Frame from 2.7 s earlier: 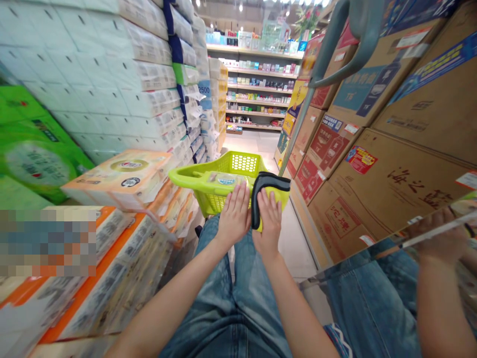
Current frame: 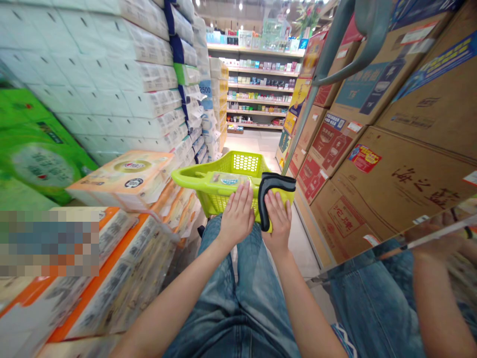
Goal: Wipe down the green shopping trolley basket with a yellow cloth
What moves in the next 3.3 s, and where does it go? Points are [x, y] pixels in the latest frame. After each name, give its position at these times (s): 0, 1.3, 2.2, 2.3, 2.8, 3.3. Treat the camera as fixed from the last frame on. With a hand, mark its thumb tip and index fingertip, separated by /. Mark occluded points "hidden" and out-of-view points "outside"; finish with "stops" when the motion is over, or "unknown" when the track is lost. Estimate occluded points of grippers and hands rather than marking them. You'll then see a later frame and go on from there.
yellow cloth with dark edge: [275, 196] [278, 194] [292, 192] [281, 194] [290, 188] [284, 186]
right hand: [264, 218]/[265, 195] [268, 213]/[271, 192] [283, 206]/[294, 188] [266, 212]/[272, 191] [290, 193]/[288, 180] [286, 187]/[281, 181]

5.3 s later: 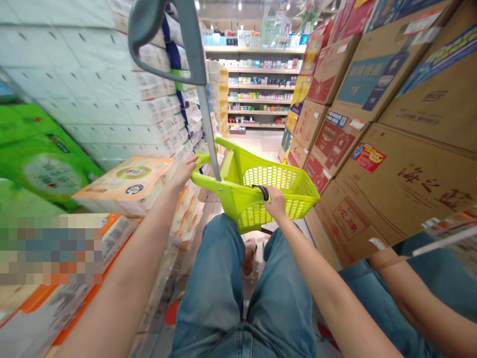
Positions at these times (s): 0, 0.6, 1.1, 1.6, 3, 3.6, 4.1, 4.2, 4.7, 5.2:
green shopping trolley: [261, 191] [270, 191] [275, 194] [269, 192] stops
yellow cloth with dark edge: [264, 193] [275, 196] [278, 199] [279, 179] [225, 133] [222, 122] [224, 127] [218, 95] [216, 96] [219, 99]
right hand: [266, 198]/[261, 186] [275, 198]/[272, 192] [275, 198]/[271, 192] [282, 178]/[280, 179] [235, 145]/[214, 142] [234, 137]/[212, 134] [234, 140]/[216, 137] [231, 119]/[209, 113] [231, 119]/[205, 114] [234, 122]/[209, 117]

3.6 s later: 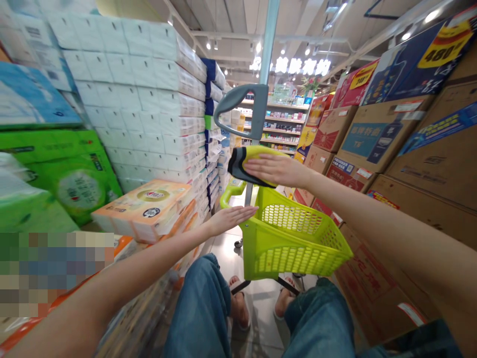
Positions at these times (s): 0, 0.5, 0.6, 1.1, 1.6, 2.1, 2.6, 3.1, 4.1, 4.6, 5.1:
yellow cloth with dark edge: [254, 166] [254, 170] [256, 147] [254, 147] [255, 149] [254, 162] [255, 161] [253, 178] [250, 194] [249, 196] [251, 181]
right hand: [262, 179]/[244, 174] [261, 181]/[246, 177] [263, 165]/[246, 159] [262, 164]/[243, 159] [264, 167]/[245, 162] [263, 176]/[246, 170] [264, 176]/[248, 171] [263, 188]/[246, 185] [258, 202]/[242, 200] [256, 203]/[240, 202] [258, 192]/[242, 188]

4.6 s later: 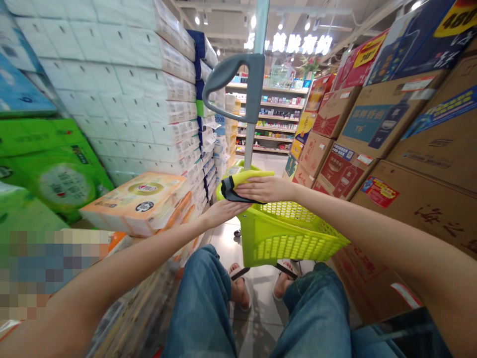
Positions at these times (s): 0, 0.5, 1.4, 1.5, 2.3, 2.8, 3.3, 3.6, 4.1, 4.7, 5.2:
yellow cloth with dark edge: [246, 187] [248, 171] [250, 132] [249, 148] [250, 159] [252, 163] [251, 165] [247, 171] [250, 172] [249, 189] [251, 136]
right hand: [253, 194]/[236, 193] [256, 182]/[238, 178] [263, 149]/[243, 140] [259, 166]/[241, 160] [262, 169]/[242, 167] [264, 173]/[244, 171] [260, 175]/[242, 174] [255, 180]/[238, 177] [260, 182]/[243, 180] [257, 196]/[240, 196] [262, 150]/[242, 142]

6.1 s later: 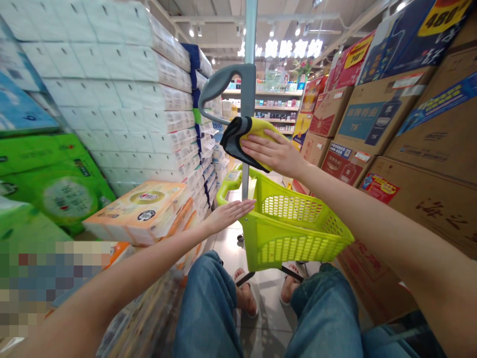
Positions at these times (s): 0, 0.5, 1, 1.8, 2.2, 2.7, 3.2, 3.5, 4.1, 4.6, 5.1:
yellow cloth with dark edge: [249, 142] [250, 135] [249, 189] [249, 161] [249, 178] [250, 187] [248, 191] [247, 152] [248, 191] [248, 171] [249, 151]
right hand: [259, 161]/[240, 155] [262, 149]/[240, 146] [257, 196]/[242, 197] [259, 175]/[240, 172] [257, 190]/[240, 188] [259, 193]/[243, 193] [256, 197]/[239, 196] [259, 164]/[239, 163] [256, 202]/[241, 202] [257, 182]/[238, 181] [257, 169]/[238, 164]

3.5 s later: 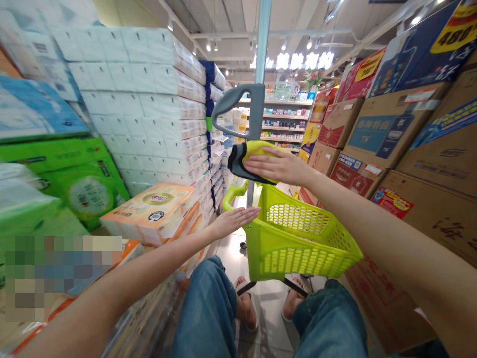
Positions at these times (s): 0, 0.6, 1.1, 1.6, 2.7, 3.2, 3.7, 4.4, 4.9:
yellow cloth with dark edge: [254, 162] [253, 199] [254, 180] [256, 161] [256, 183] [255, 185] [253, 186] [257, 178] [255, 177]
right hand: [265, 174]/[246, 172] [261, 210]/[246, 209] [262, 191]/[244, 189] [263, 178]/[244, 173] [265, 192]/[248, 191] [263, 194]/[245, 193] [262, 193]/[244, 191] [266, 188]/[248, 187] [263, 186]/[245, 186]

